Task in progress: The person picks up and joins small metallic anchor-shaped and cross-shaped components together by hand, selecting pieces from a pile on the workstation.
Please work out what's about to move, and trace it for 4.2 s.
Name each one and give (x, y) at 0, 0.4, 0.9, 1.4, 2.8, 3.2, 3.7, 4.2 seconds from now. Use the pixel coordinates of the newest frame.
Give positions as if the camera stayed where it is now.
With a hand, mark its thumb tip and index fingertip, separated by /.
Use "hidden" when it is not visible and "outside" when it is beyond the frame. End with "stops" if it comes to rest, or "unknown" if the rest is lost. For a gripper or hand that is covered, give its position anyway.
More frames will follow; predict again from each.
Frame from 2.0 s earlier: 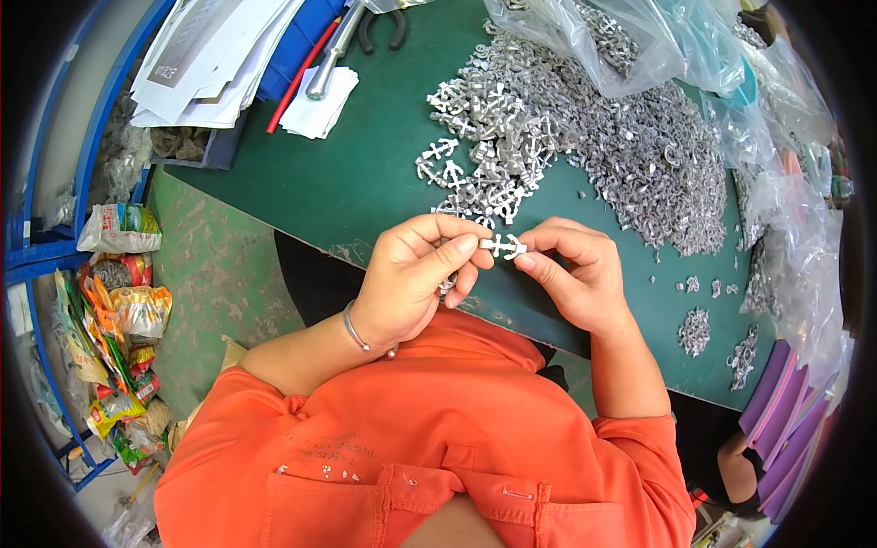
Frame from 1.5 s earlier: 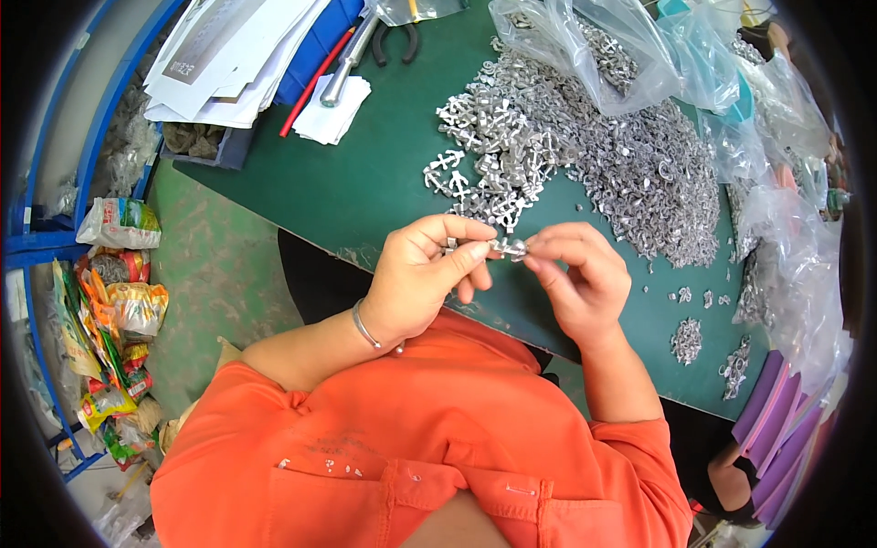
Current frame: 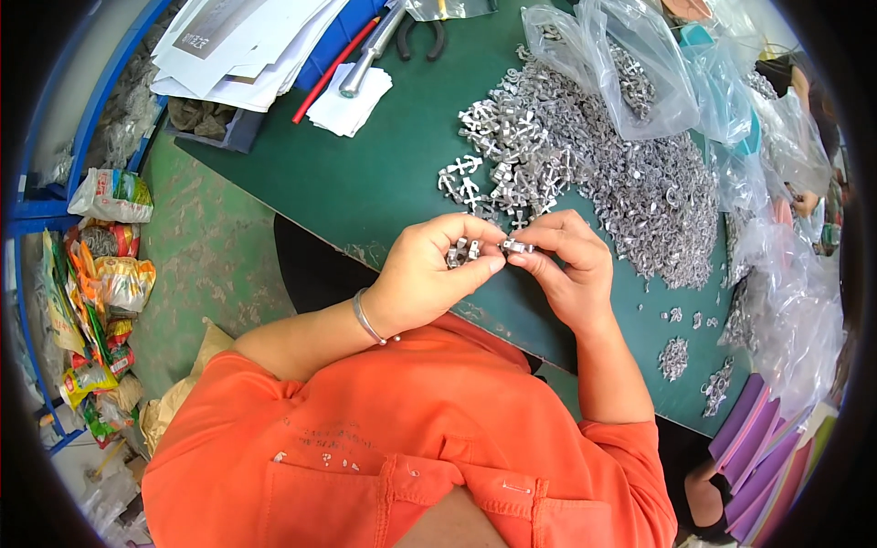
silver metal anchor piece: hidden (530, 290) (530, 290) (527, 272) hidden hidden hidden hidden
silver metal anchor piece: hidden hidden hidden (522, 230) (518, 229) (520, 229) (522, 253) (498, 241)
left hand: (497, 259)/(498, 242) (495, 250)/(498, 238) (490, 235)/(502, 224) (476, 215)/(494, 222) (470, 221)/(480, 221) (488, 249)/(488, 240) (493, 247)/(496, 244) (490, 250)/(500, 222)
right hand: (516, 255)/(521, 235) (526, 264)/(531, 234) (536, 266)/(545, 257) (545, 280)/(546, 263) (528, 244)/(546, 238) (538, 247)/(545, 242) (539, 270)/(545, 265) (533, 262)/(528, 247)

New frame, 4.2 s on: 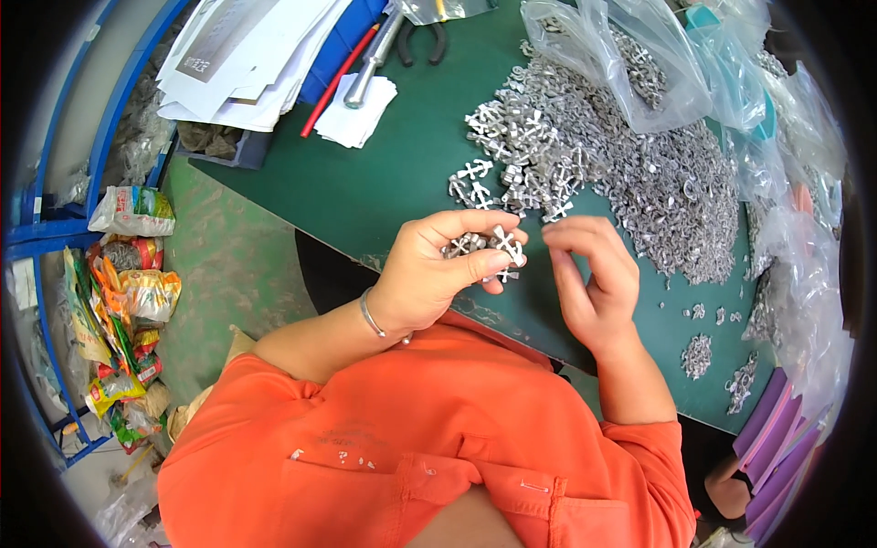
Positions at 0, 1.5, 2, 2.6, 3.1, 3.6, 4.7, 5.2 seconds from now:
bunch of silver metal anchors: (470, 247) (477, 280) (464, 256) (636, 59) hidden hidden hidden hidden
bunch of silver metal anchors: hidden hidden hidden hidden hidden hidden (438, 270) (442, 287)
silver metal anchor piece: hidden hidden hidden (529, 241) (546, 236) (530, 242) hidden hidden
left hand: (501, 255)/(511, 225) (507, 265)/(511, 269) (496, 261)/(501, 252) (639, 27)/(642, 39) (517, 196)/(517, 194) (498, 233)/(507, 227) (478, 277)/(475, 266) (471, 242)/(496, 246)
right hand: (546, 264)/(540, 249) (553, 272)/(564, 257) (551, 262)/(566, 237) (547, 250)/(549, 242) (565, 241)/(561, 228) (544, 261)/(551, 248) (523, 268)/(530, 263) (530, 286)/(530, 289)

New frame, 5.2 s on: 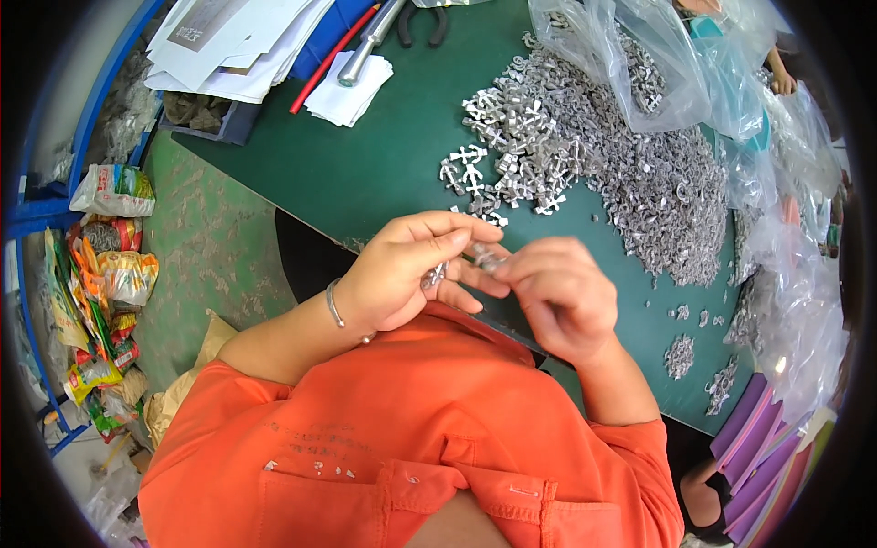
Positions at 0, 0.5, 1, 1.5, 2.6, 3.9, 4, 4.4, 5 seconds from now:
bunch of silver metal anchors: (433, 275) (417, 242) (432, 251) (443, 252) (410, 270) (425, 262) (419, 243) (435, 252) (451, 270)
silver metal anchor piece: (491, 215) (497, 230) (496, 256) hidden (479, 280) (479, 280) (479, 280) (479, 280) hidden
silver metal anchor piece: hidden hidden hidden hidden hidden (504, 240) (503, 243) (498, 253) (486, 285)
left hand: (466, 229)/(491, 236) (458, 243)/(458, 242) (471, 251)/(475, 253) (452, 213)/(467, 205) (445, 272)/(449, 257) (447, 221)/(453, 225) (456, 231)/(459, 229) (475, 251)/(476, 245) (465, 233)/(482, 226)
right hand: (524, 279)/(526, 281) (512, 241)/(522, 229) (516, 259)/(533, 246) (514, 270)/(521, 262) (516, 249)/(522, 239) (515, 260)/(528, 241) (513, 258)/(525, 240) (510, 267)/(519, 255) (507, 276)/(511, 273)

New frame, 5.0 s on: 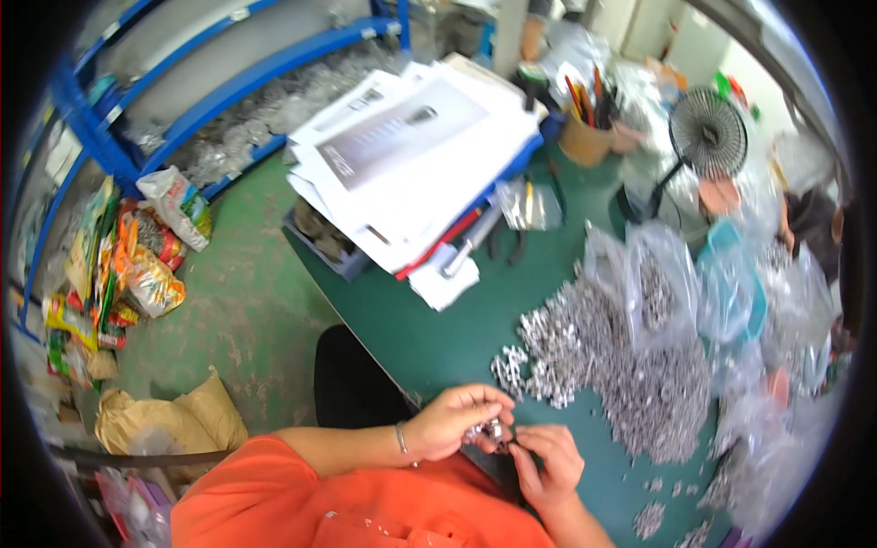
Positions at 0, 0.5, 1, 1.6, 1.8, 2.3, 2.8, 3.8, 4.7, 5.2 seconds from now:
bunch of silver metal anchors: (478, 430) (471, 410) (484, 410) (486, 410) (485, 410) (489, 419) (486, 422) (478, 429) stops
left hand: (496, 407)/(509, 404) (500, 412)/(505, 406) (507, 416)/(511, 410) (510, 415)/(514, 410) (509, 415)/(513, 410) (510, 420)/(513, 410) (507, 423)/(510, 415) stops

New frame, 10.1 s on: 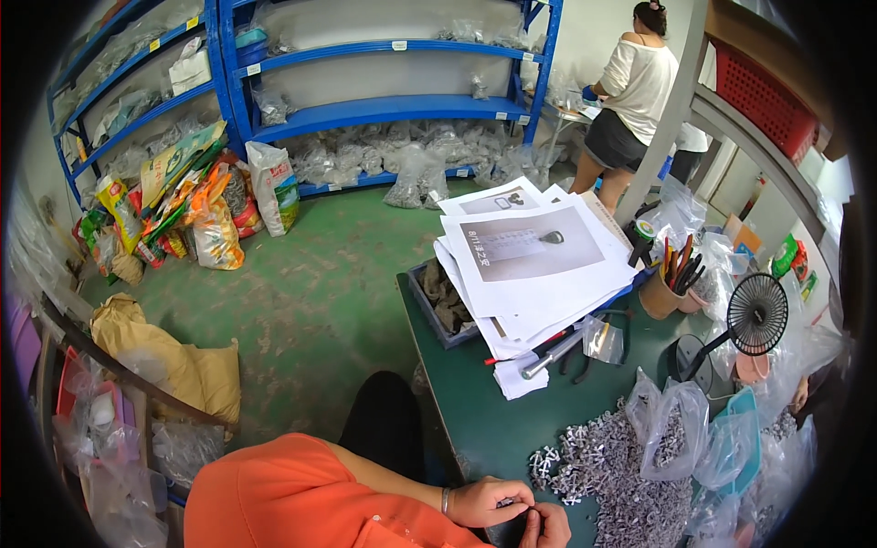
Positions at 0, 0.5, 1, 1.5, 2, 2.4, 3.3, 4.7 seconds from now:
left hand: (523, 506)/(527, 501) (521, 508)/(527, 502) (521, 510)/(527, 505) (519, 512)/(527, 505) (521, 513)/(527, 506) (527, 511)/(534, 505) (531, 500)/(544, 488) (544, 505)/(556, 499)

